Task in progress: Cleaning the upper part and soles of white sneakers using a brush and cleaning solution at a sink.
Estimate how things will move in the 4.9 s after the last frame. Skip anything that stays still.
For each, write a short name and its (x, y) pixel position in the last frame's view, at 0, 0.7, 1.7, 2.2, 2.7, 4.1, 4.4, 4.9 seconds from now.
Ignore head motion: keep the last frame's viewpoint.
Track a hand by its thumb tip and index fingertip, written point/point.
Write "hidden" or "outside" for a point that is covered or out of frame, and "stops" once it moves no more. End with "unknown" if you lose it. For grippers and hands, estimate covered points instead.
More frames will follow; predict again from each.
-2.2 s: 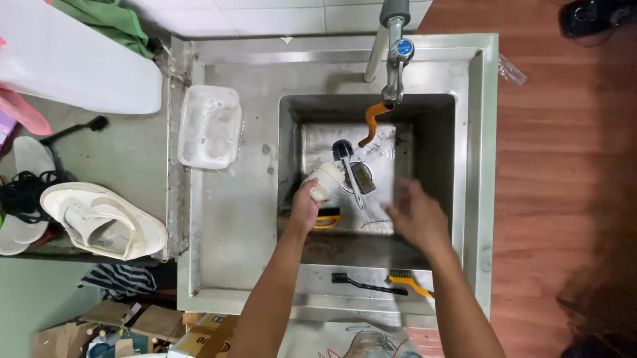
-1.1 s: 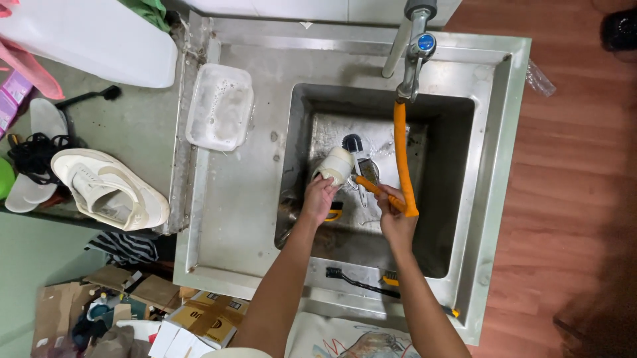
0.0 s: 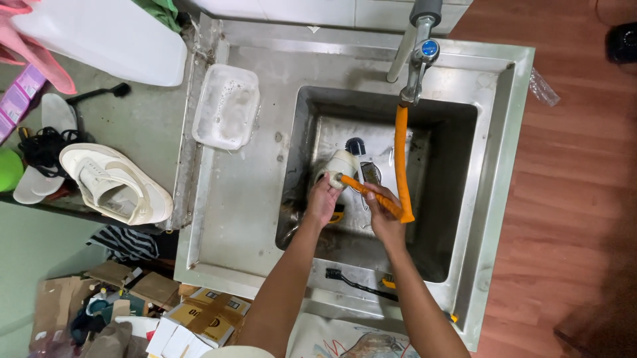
white Nike sneaker: (340, 169) (330, 168) (256, 253) (198, 280) (156, 259) (135, 267) (151, 260) (155, 260)
orange faucet hose: (403, 184) (405, 178) (375, 124) stops
yellow long-handled brush: (418, 298) (418, 298) (418, 298) (418, 298) (408, 311) (353, 212) (368, 176) (355, 167)
left hand: (328, 170)/(335, 170) (323, 167)/(324, 165) (204, 257)/(246, 267) (211, 303)/(196, 269) (157, 277)/(157, 246) (113, 281)/(118, 247) (124, 282)/(123, 248) (124, 290)/(120, 252)
right hand: (368, 191)/(365, 182) (373, 190)/(371, 185) (400, 192)/(403, 201) (339, 229)/(344, 215) (370, 289)/(375, 271) (361, 230)/(361, 215) (367, 189)/(374, 176) (353, 172)/(363, 167)

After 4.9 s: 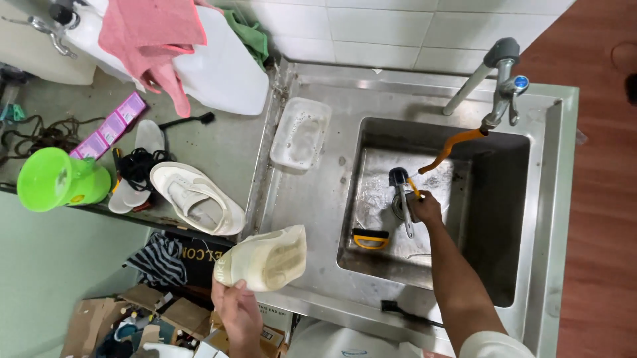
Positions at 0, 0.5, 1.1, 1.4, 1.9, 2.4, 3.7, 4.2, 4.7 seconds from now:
white Nike sneaker: (263, 260) (242, 267) (249, 282) (249, 281) (249, 283) (238, 297) (242, 292) (240, 290) (239, 285)
orange faucet hose: (449, 145) (449, 145) (449, 145) (449, 144) (430, 202) (420, 212) (443, 209) (440, 202) (439, 180)
yellow long-handled brush: (414, 190) (326, 192) (434, 145) (415, 161) (367, 251) (332, 289) (364, 278) (356, 267) (384, 236)
left hand: (241, 284)/(230, 251) (204, 280)/(216, 258) (211, 287)/(215, 283) (209, 286)/(208, 288) (216, 279)/(208, 287) (218, 295)/(209, 300) (221, 288)/(211, 292) (220, 285)/(212, 290) (219, 275)/(213, 281)
right hand: (411, 195)/(418, 191) (375, 191)/(385, 193) (446, 144)/(450, 124) (424, 162)/(419, 156) (395, 232)/(397, 238) (382, 238)/(378, 238) (404, 228)/(397, 230) (396, 220)/(388, 222) (408, 214)/(406, 217)

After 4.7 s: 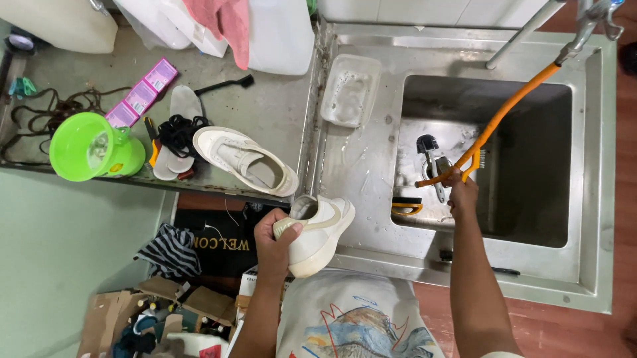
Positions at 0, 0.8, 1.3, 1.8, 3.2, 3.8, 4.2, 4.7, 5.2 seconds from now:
white Nike sneaker: (318, 234) (323, 224) (331, 216) (354, 225) (385, 227) (380, 229) (365, 235) (364, 230) (365, 229)
orange faucet hose: (488, 131) (504, 95) stops
yellow long-handled brush: (470, 170) (367, 90) (400, 159) (413, 228) (428, 215) (419, 214) (405, 233) (394, 243) (392, 242)
left hand: (298, 224)/(290, 232) (315, 202)/(309, 215) (330, 190)/(318, 201) (359, 209)/(346, 217) (383, 221)/(370, 229) (373, 226)/(361, 233) (358, 238)/(349, 246) (354, 242)/(345, 248) (355, 239)/(349, 252)
right hand: (456, 169)/(451, 173) (377, 100)/(376, 92) (407, 163)/(405, 161) (405, 214)/(417, 234) (419, 202)/(438, 217) (406, 205)/(422, 220) (390, 225)/(411, 238) (375, 231)/(400, 245) (374, 232)/(393, 244)

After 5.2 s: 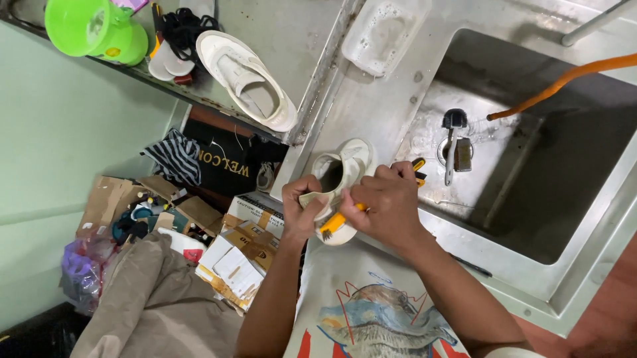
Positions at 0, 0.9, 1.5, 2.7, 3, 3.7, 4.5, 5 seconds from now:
white Nike sneaker: (340, 186) (348, 190) (374, 172) (493, 132) (462, 136) (437, 141) (438, 145) (455, 137)
orange faucet hose: (561, 82) (561, 82) (561, 82) (561, 82) (537, 84) (593, 118) (588, 135) (589, 126)
yellow long-handled brush: (360, 206) (395, 190) (448, 178) (606, 148) (535, 103) (585, 156) (570, 181) (571, 173)
left hand: (327, 193)/(317, 203) (332, 188)/(329, 202) (306, 173)/(356, 161) (511, 134)/(498, 123) (478, 124)/(466, 126) (486, 126)/(478, 128) (466, 182)/(468, 184) (498, 146)/(490, 136)
right hand: (345, 191)/(361, 209) (384, 181)/(398, 201) (470, 167)/(441, 185) (596, 134)/(602, 119) (520, 96)/(531, 95) (576, 151)/(587, 149) (563, 174)/(570, 176) (566, 176)/(581, 172)

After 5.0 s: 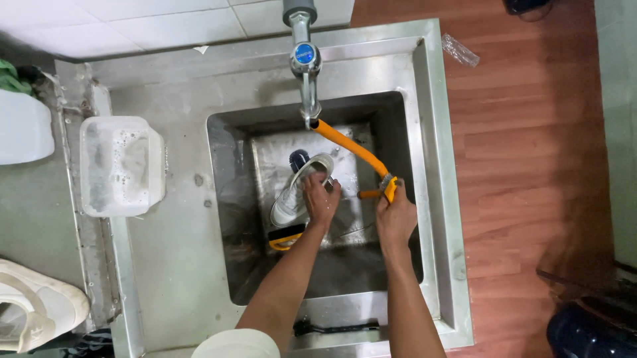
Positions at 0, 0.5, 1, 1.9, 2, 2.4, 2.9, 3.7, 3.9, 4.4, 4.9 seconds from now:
white Nike sneaker: (298, 191) (299, 189) (295, 194) (134, 296) (120, 312) outside (196, 308) (217, 328) (218, 330) (201, 317) (205, 310)
orange faucet hose: (366, 156) (365, 129) (343, 148) (316, 135) stops
yellow long-handled brush: (390, 192) (388, 163) (368, 176) (265, 281) (212, 323) (215, 327) (280, 305) (304, 303) (306, 304) (279, 302) (272, 307)
left hand: (335, 181)/(324, 176) (335, 184)/(324, 173) (319, 174)/(318, 176) outside/(56, 317) outside/(40, 337) outside outside/(256, 338) outside outside outside/(200, 348) (234, 353)/(240, 325)
right hand: (387, 198)/(397, 185) (381, 169)/(390, 159) (363, 181)/(372, 170) (277, 307)/(271, 273) (229, 341)/(212, 313) (214, 343)/(213, 332) (260, 340)/(283, 309) (306, 337)/(308, 322) (304, 339)/(308, 324) (280, 333)/(286, 325) (269, 338)/(277, 328)

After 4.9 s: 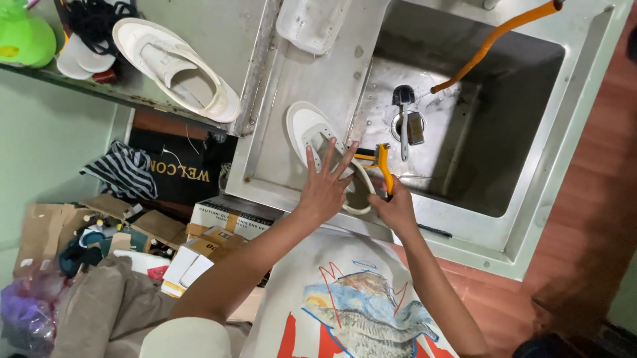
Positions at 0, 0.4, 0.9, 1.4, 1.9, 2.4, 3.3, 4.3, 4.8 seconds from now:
left hand: (346, 192)/(353, 176) (348, 189)/(353, 174) (345, 192)/(351, 178) (345, 191)/(349, 180) (348, 188)/(355, 175) (343, 190)/(348, 180) (346, 184)/(348, 175) (348, 173)/(347, 174) (356, 176)/(353, 173)

